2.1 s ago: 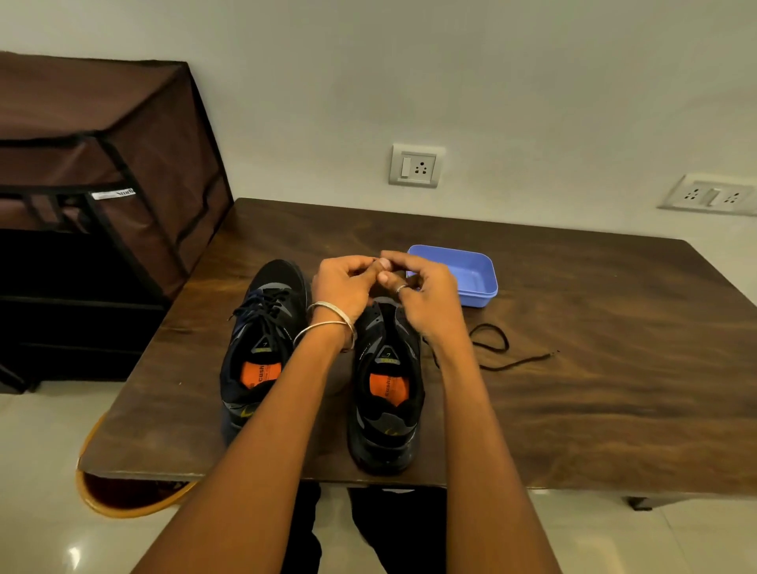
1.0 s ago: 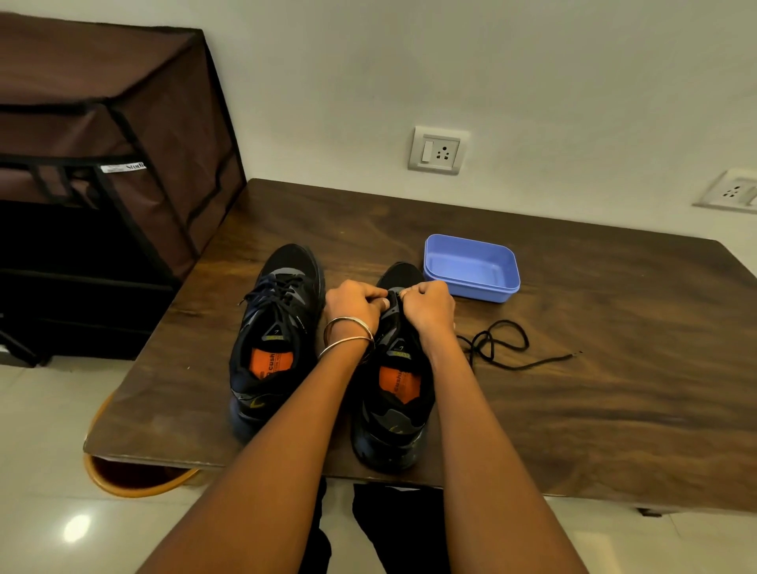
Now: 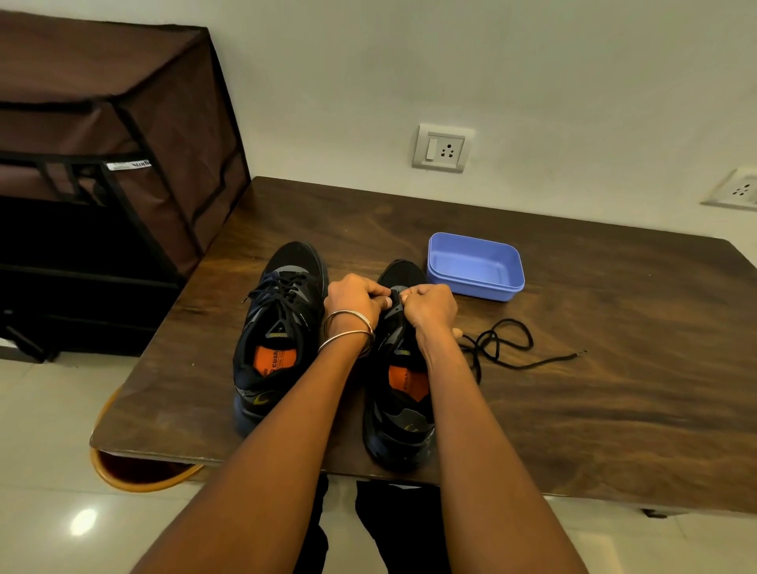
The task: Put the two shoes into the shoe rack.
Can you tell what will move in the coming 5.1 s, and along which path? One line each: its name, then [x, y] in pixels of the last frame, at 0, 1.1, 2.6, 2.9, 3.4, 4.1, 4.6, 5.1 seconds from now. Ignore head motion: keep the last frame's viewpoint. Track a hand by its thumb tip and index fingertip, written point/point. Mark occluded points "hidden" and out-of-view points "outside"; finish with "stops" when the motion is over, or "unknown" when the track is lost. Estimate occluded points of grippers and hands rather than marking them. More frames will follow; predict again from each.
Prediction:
black shoelace: [497, 343] [491, 342] [476, 336] [466, 338] [473, 325] [433, 269] [422, 273] [388, 261]
left hand: [388, 300]/[390, 293] [345, 232]/[356, 236] [383, 268]/[379, 269] [438, 273]/[448, 251] [420, 265]/[423, 240] [421, 269]/[434, 244] [397, 262]/[398, 232] [339, 243]/[345, 246]
right hand: [405, 297]/[395, 301] [413, 301]/[410, 304] [493, 277]/[490, 285] [446, 261]/[439, 260] [448, 262]/[444, 263] [439, 263]/[435, 265] [453, 270]/[449, 274] [479, 282]/[476, 286]

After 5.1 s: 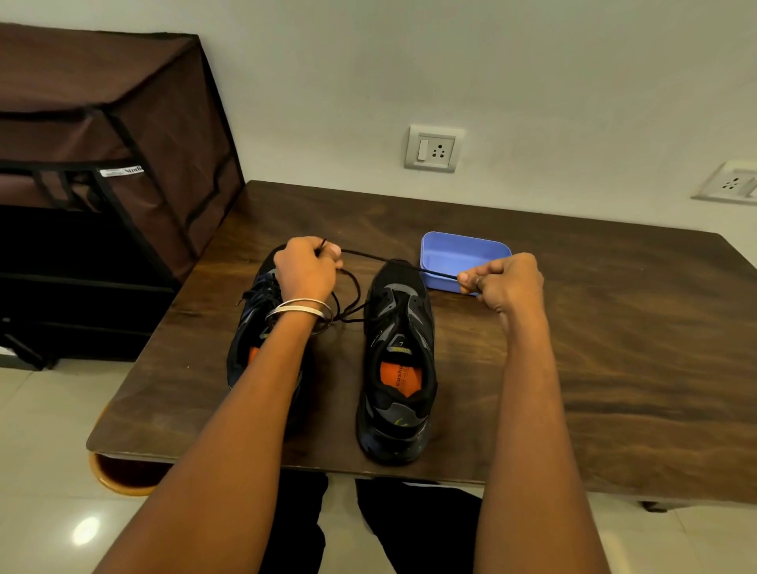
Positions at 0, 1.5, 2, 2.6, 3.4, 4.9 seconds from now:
black shoelace: [378, 260] [338, 279] [340, 287] [341, 289] [341, 295] [376, 290]
left hand: [330, 243]/[337, 247] [397, 293]/[397, 299] [399, 296]/[400, 306] [393, 297]/[397, 304] [394, 291]/[389, 298] [382, 266]/[387, 266]
right hand: [469, 279]/[465, 283] [401, 318]/[415, 309] [414, 316]/[413, 315] [406, 317]/[412, 310] [419, 300]/[417, 299] [452, 283]/[439, 281]

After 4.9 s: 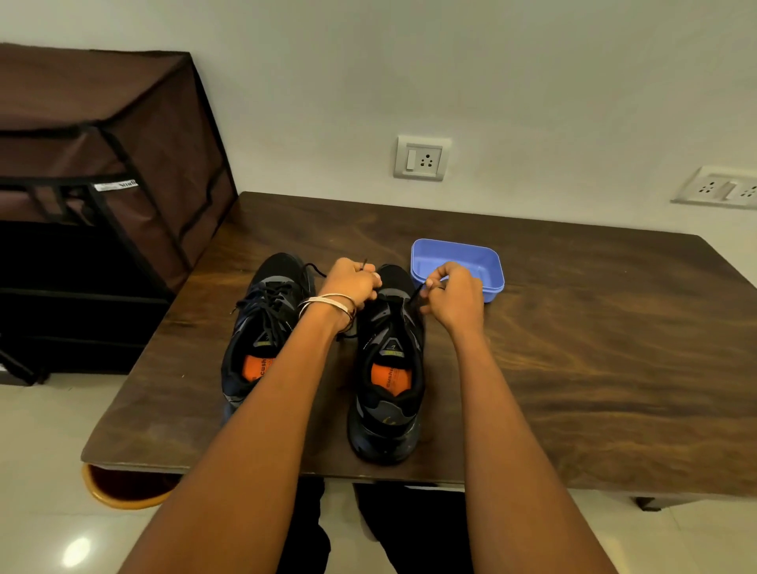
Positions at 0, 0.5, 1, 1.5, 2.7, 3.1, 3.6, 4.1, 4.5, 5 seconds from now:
black shoelace: [367, 296] [388, 279] [391, 296] [392, 288] [377, 246] [371, 268] [376, 252] [386, 228] [362, 233] [386, 244]
left hand: [373, 273]/[377, 273] [395, 242]/[418, 252] [406, 260]/[422, 278] [400, 259]/[414, 268] [316, 165]/[321, 161] [332, 268]/[317, 267] [397, 316]/[377, 300] [397, 270]/[409, 255] [393, 258]/[405, 268] [388, 181]/[398, 182]
right hand: [440, 288]/[428, 286] [406, 244]/[402, 239] [404, 257]/[397, 260] [414, 249]/[408, 256] [403, 286]/[390, 284] [402, 275]/[392, 272] [403, 246]/[392, 243] [410, 201]/[403, 193] [405, 239]/[414, 220] [372, 326]/[399, 311]

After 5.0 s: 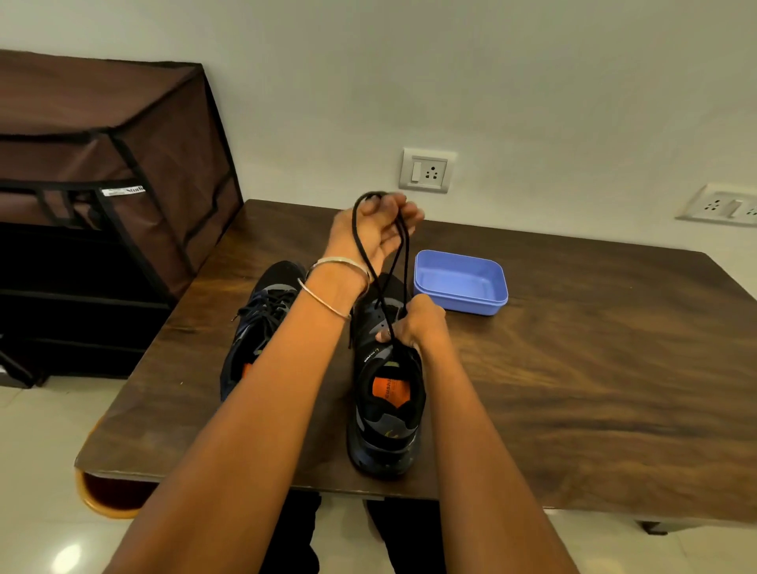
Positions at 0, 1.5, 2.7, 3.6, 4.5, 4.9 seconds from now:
black shoelace: [390, 254] [362, 264] [421, 309] [425, 321] [389, 312] [386, 315]
left hand: [393, 192]/[404, 193] [403, 322]/[374, 320] [403, 236]/[411, 235] [385, 267]/[386, 255] [393, 337]/[378, 315] [386, 338]/[380, 313]
right hand: [374, 337]/[401, 323] [403, 269]/[392, 271] [395, 266]/[393, 253] [391, 268]/[390, 259] [403, 311]/[397, 319] [394, 313]/[387, 324]

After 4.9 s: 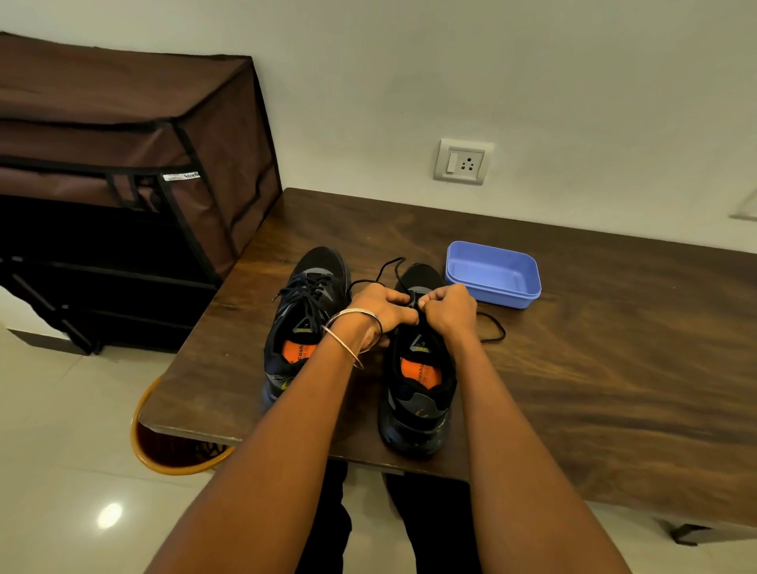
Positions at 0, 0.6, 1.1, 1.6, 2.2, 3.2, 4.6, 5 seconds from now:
black shoelace: [418, 302] [416, 304] [410, 299] [401, 277] [398, 296] [406, 310] [374, 343] [374, 360]
left hand: [418, 323]/[412, 300] [421, 326]/[412, 300] [404, 295]/[405, 301] [364, 233]/[370, 235] [395, 296]/[396, 299] [403, 300]/[411, 275] [394, 272]/[395, 280] [438, 248]/[448, 240]
right hand: [426, 301]/[419, 311] [416, 312]/[411, 314] [414, 309]/[412, 306] [418, 309]/[437, 314] [405, 314]/[425, 315] [414, 320]/[425, 316] [460, 296]/[459, 300] [460, 265]/[450, 281]

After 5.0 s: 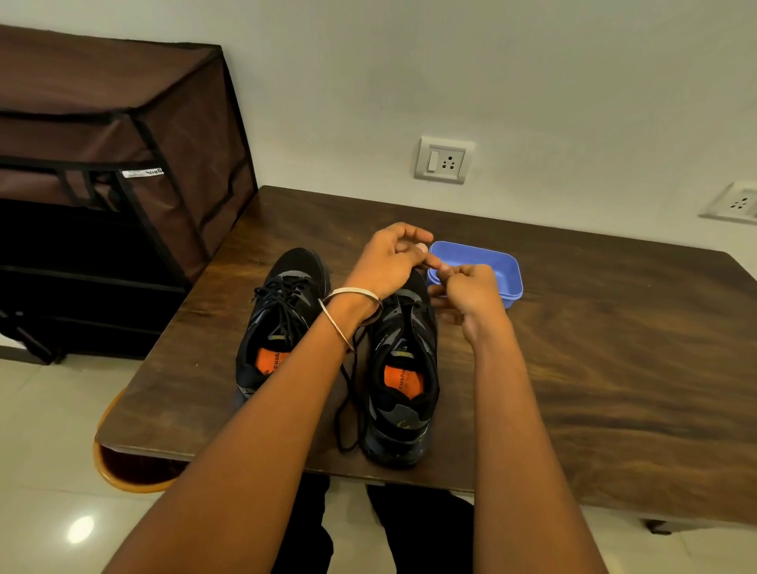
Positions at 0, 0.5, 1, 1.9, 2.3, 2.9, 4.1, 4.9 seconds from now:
black shoelace: [355, 367] [364, 320] [354, 374] [353, 368] [353, 369] [345, 317] [353, 374] [417, 310]
left hand: [420, 249]/[431, 241] [387, 255]/[393, 249] [429, 282]/[434, 260] [424, 279]/[429, 262] [403, 292]/[403, 299] [403, 297]/[396, 292] [410, 331]/[409, 303] [413, 336]/[398, 287]
right hand: [442, 267]/[433, 283] [511, 246]/[515, 222] [439, 262]/[435, 247] [439, 273]/[440, 273] [419, 305]/[431, 302] [426, 335]/[430, 328] [424, 310]/[424, 317] [432, 311]/[438, 310]

